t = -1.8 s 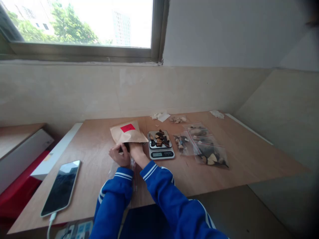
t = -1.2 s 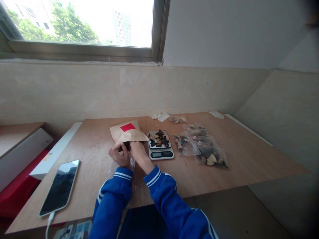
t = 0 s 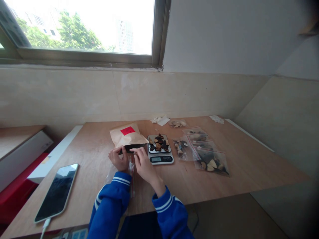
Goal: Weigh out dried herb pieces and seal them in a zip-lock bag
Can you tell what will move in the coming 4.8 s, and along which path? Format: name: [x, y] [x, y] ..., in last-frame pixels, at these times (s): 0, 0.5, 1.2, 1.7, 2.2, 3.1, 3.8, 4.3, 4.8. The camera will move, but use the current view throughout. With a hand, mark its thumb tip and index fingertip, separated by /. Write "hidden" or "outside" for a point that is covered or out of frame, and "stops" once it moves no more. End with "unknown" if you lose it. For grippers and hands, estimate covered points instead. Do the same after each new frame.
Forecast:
brown kraft paper pouch with red label: [128, 137] [128, 137] [128, 137] [128, 137] [129, 138] [128, 137] [121, 129] [117, 127] [117, 127]
left hand: [123, 147]/[122, 148] [123, 147]/[123, 149] [122, 147]/[122, 148] [123, 147]/[123, 148] [124, 148]/[123, 148] [121, 146]/[119, 148] [98, 120]/[99, 119] [122, 148]/[118, 151] [132, 174]/[128, 179]
right hand: [136, 155]/[130, 149] [152, 149]/[150, 147] [134, 151]/[132, 148] [153, 150]/[151, 144] [154, 150]/[150, 141] [149, 168]/[144, 172] [150, 175]/[147, 180] [152, 171]/[148, 177] [154, 169]/[148, 175]

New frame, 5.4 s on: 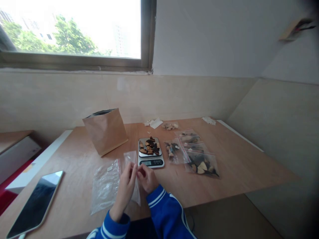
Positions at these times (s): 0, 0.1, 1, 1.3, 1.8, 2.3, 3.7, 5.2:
clear zip-lock bag with red seal: [131, 170] [137, 173] [135, 171] [129, 169] [124, 164] [127, 156] [129, 156] [128, 159]
left hand: [137, 166]/[137, 173] [140, 168]/[141, 174] [136, 173]/[139, 177] [135, 173]/[138, 175] [112, 162]/[116, 171] [118, 159]/[119, 167] [122, 159]/[124, 166] [121, 158]/[124, 164]
right hand: [137, 172]/[138, 176] [139, 172]/[141, 178] [138, 173]/[139, 175] [137, 173]/[136, 173] [142, 168]/[140, 172] [152, 164]/[150, 158] [157, 144]/[159, 143] [140, 149]/[141, 142]

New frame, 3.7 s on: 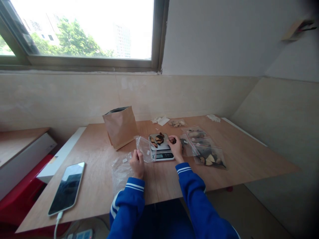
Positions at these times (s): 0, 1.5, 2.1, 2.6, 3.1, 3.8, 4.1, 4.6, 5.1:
bunch of dried herb pieces: [158, 140] [158, 139] [159, 140] [161, 139] [146, 145] [145, 155] stops
left hand: [138, 152]/[140, 158] [136, 151]/[139, 156] [137, 151]/[139, 157] [136, 150]/[139, 156] [137, 150]/[139, 156] [135, 150]/[139, 155] [134, 150]/[138, 155] [133, 148]/[137, 156] [131, 149]/[136, 155]
right hand: [167, 139]/[169, 138] [152, 144]/[152, 137] [155, 143]/[155, 141] [161, 138]/[159, 137] [144, 144]/[142, 144] [144, 141]/[141, 142] [138, 144]/[139, 138] [162, 137]/[159, 134] [150, 135]/[149, 135]

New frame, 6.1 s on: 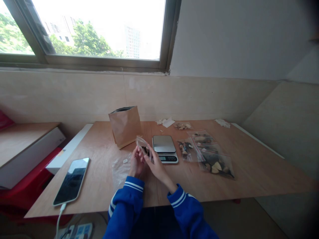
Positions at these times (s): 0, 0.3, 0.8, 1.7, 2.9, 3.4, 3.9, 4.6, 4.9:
clear zip-lock bag with red seal: [145, 149] [149, 150] [154, 153] [161, 162] [163, 163] [162, 162] [163, 162] stops
bunch of dried herb pieces: [146, 152] [150, 154] [158, 156] [161, 166] [164, 167] [162, 166] [164, 167] stops
left hand: [139, 146]/[139, 152] [138, 147]/[139, 152] [144, 148]/[142, 145] [150, 149]/[151, 154] [151, 151]/[150, 152] [149, 151]/[149, 152] [150, 151]/[149, 153] [154, 153]/[152, 154] [154, 153]/[152, 154]
right hand: [144, 157]/[147, 144] [158, 149]/[152, 142] [166, 146]/[156, 143] [172, 156]/[171, 156] [179, 154]/[176, 155] stops

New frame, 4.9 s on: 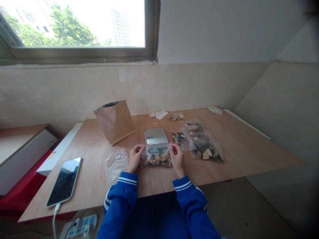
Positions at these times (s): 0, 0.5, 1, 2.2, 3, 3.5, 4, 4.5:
right hand: [171, 145]/[169, 146] [170, 146]/[169, 146] [165, 147]/[164, 147] [164, 148]/[164, 148] [164, 148]/[163, 148] [161, 148]/[160, 148] [161, 149]/[160, 150] [159, 151]/[158, 151]

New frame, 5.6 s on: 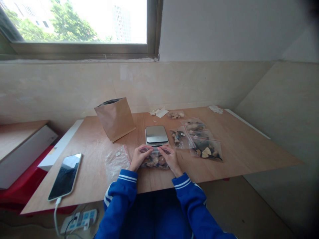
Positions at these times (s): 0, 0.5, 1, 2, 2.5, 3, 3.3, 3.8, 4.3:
clear zip-lock bag with red seal: [156, 158] [156, 158] [156, 158] [156, 158] [156, 158] [156, 159] [156, 157] [155, 157] [179, 143]
bunch of dried herb pieces: [156, 161] [157, 161] [156, 161] [156, 161] [156, 162] [156, 163] [157, 160] [156, 161] [178, 147]
left hand: [153, 150]/[152, 149] [155, 151]/[154, 151] [155, 150]/[154, 150] [155, 150]/[154, 149] [154, 150]/[154, 150] [155, 150]/[154, 150] [150, 145]/[153, 148] [137, 142]/[152, 150] [135, 142]/[150, 148]
right hand: [159, 149]/[158, 150] [158, 150]/[157, 150] [157, 150]/[157, 151] [157, 150]/[157, 151] [157, 151]/[156, 151] [158, 149]/[157, 151] [163, 146]/[161, 147] [170, 143]/[160, 150] [198, 144]/[188, 141]

